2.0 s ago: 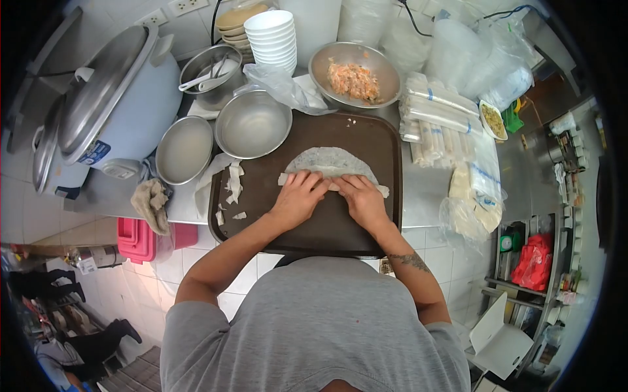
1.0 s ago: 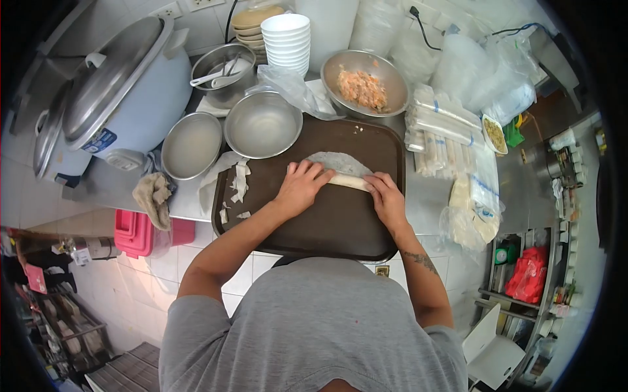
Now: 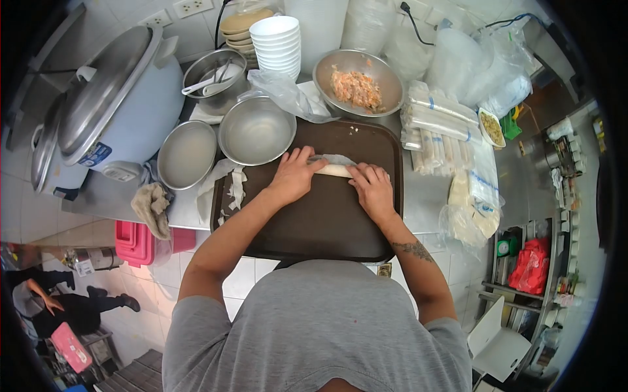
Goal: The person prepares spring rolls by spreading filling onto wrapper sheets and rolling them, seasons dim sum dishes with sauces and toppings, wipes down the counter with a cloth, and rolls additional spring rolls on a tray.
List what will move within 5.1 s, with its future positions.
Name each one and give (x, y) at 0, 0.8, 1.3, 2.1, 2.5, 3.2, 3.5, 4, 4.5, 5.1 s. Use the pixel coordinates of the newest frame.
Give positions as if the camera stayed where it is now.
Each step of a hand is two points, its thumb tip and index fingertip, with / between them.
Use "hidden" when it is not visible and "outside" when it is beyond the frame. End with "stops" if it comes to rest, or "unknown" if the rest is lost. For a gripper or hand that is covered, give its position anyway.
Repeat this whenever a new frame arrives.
spring roll: (336, 170) (339, 156) (349, 167) (359, 194) (350, 185) (335, 168) (339, 175) (345, 186) (351, 211) (360, 214)
left hand: (308, 173)/(325, 159) (318, 163)/(326, 148) (347, 167)/(348, 147) (365, 176)/(359, 171) (324, 138)/(329, 134) (306, 158)/(327, 145) (303, 164)/(335, 152) (304, 178)/(348, 173) (351, 187)/(362, 178) (341, 186)/(373, 179)
right hand: (355, 181)/(350, 167) (338, 167)/(337, 148) (332, 168)/(342, 163) (328, 180)/(329, 173) (320, 168)/(329, 177) (307, 141)/(311, 152) (312, 154)/(316, 163) (322, 170)/(327, 177) (319, 191)/(324, 198) (342, 175)/(339, 179)

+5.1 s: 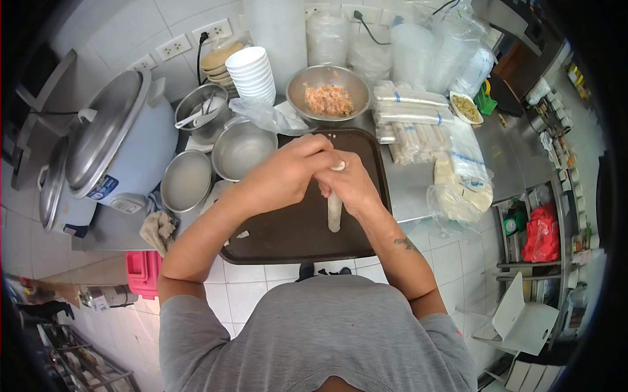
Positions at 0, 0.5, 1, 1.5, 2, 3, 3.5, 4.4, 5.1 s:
spring roll: (335, 198) (342, 185) (341, 205) (334, 184) (340, 175) (320, 174) (332, 170) (343, 178) (345, 201)
left hand: (313, 175)/(337, 164) (344, 207)/(347, 187) (324, 193)/(332, 183) (329, 184)/(331, 172) (316, 185)/(337, 172) (244, 151)/(253, 144) (303, 169)/(331, 155) (314, 180)/(339, 170) (332, 176)/(346, 170)
right hand: (313, 168)/(312, 173) (373, 138)/(367, 143) (329, 219)/(325, 210) (310, 189)/(310, 179) (321, 169)/(325, 177) (292, 160)/(307, 176) (312, 160)/(313, 167) (319, 177)/(324, 180) (321, 184)/(323, 187)

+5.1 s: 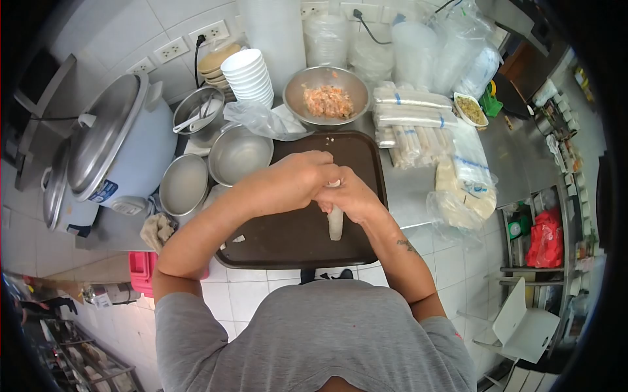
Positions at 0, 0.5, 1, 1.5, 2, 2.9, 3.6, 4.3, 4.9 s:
spring roll: (336, 212) (336, 205) (334, 188) (309, 188) (320, 196) (322, 187) (329, 157) stops
left hand: (322, 186)/(336, 180) (309, 181)/(337, 175) (280, 176)/(304, 167) (226, 181)/(233, 179) (283, 172)/(294, 147) (296, 196)/(299, 174) (306, 170)/(312, 151) (436, 238)/(450, 235) (430, 208)/(441, 194)
right hand: (311, 194)/(314, 197) (315, 178)/(314, 181) (305, 182)/(316, 188) (282, 192)/(302, 198) (300, 161)/(313, 173) (338, 193)/(340, 168) (345, 164)/(339, 147) (458, 221)/(460, 212) (457, 209)/(462, 204)

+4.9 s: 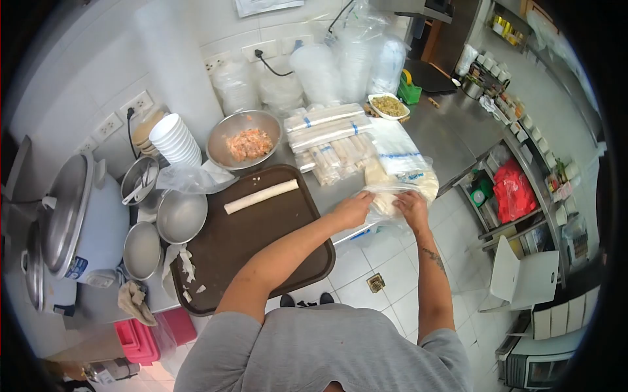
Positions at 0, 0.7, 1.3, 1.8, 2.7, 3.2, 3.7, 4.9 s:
round wrapper sheet: hidden (398, 195) (278, 254) (274, 251) (268, 248) (267, 258) stops
plastic bag of wrappers: (400, 190) (394, 206) (403, 186) stops
left hand: (366, 212)/(373, 195) (376, 201)/(372, 178) (234, 253)/(239, 248) (222, 250)/(224, 250) (195, 224)/(193, 216) (283, 222)/(286, 222) (227, 236)/(228, 232) (296, 232)/(300, 231)
right hand: (395, 202)/(399, 197) (418, 169)/(418, 170) (288, 216)/(284, 200) (289, 213)/(284, 206) (279, 299)/(269, 291) (289, 261)/(282, 247) (288, 261)/(283, 248) (297, 265)/(292, 256)

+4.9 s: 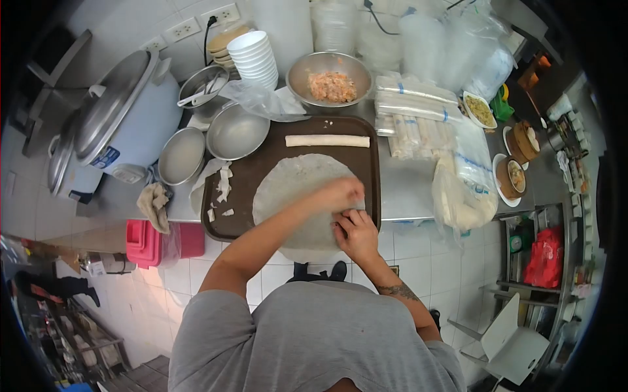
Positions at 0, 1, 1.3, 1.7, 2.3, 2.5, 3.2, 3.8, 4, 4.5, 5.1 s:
beige cloth: (153, 205) (153, 205) (163, 216) (260, 256) (484, 244) (501, 245) (512, 205) (521, 215) (529, 218) (543, 199) (561, 212)
blue-gray cloth: (152, 176) (152, 176) (154, 181) (294, 216) (465, 172) (465, 172) (465, 172) (465, 172) (465, 172) hidden hidden
white plate with bamboo steamer holding a bowl of dim sum: (510, 179) (510, 179) (510, 179) (510, 179) (510, 179) (510, 179) (508, 178) (519, 186) (528, 188) (544, 172) (553, 170)
left hand: (350, 192)/(355, 192) (194, 194)/(191, 187) (152, 192)/(144, 183) (274, 248)/(278, 229) (508, 245)/(510, 224) (503, 250)/(502, 234) (501, 197)/(498, 197) (511, 202)/(510, 204) (524, 201)/(523, 203) (543, 177)/(542, 179) (567, 205)/(567, 203)
right hand: (338, 225)/(338, 215) (338, 220)/(336, 213) (332, 218)/(331, 208) (290, 227)/(286, 213) (492, 245)/(481, 236) (510, 238)/(504, 231) (520, 194)/(519, 197) (530, 203)/(526, 201) (538, 203)/(534, 204) (552, 188)/(550, 190) (575, 201)/(568, 197)

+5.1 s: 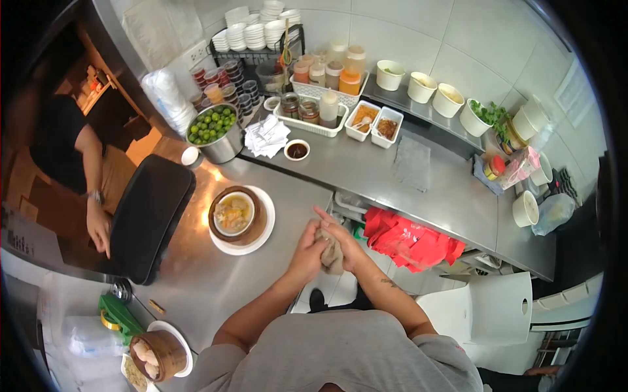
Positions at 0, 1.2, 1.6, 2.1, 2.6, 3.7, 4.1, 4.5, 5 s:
beige cloth: (331, 252) (393, 167) stops
white plate with bamboo steamer holding a bowl of dim sum: (238, 218) (238, 218) (254, 215) (278, 205) (302, 157) (270, 178) (299, 159) (306, 152) (301, 142)
small white spoon: hidden hidden hidden hidden hidden (266, 101) (285, 104) (301, 107) (295, 100)
left hand: (325, 235)/(327, 222) (281, 99)/(277, 94) (280, 96)/(284, 92) (274, 90)/(271, 90) (266, 88)/(262, 90) (245, 97)/(244, 98) (297, 93)/(292, 90) (294, 100)/(290, 99) (284, 98)/(282, 104)
right hand: (327, 218)/(314, 213) (276, 206)/(275, 202) (276, 208)/(277, 206) (309, 206)/(303, 198) (331, 170)/(328, 158) (302, 182)/(296, 171) (328, 172)/(326, 161) (333, 167)/(332, 155) (328, 157)/(327, 145)

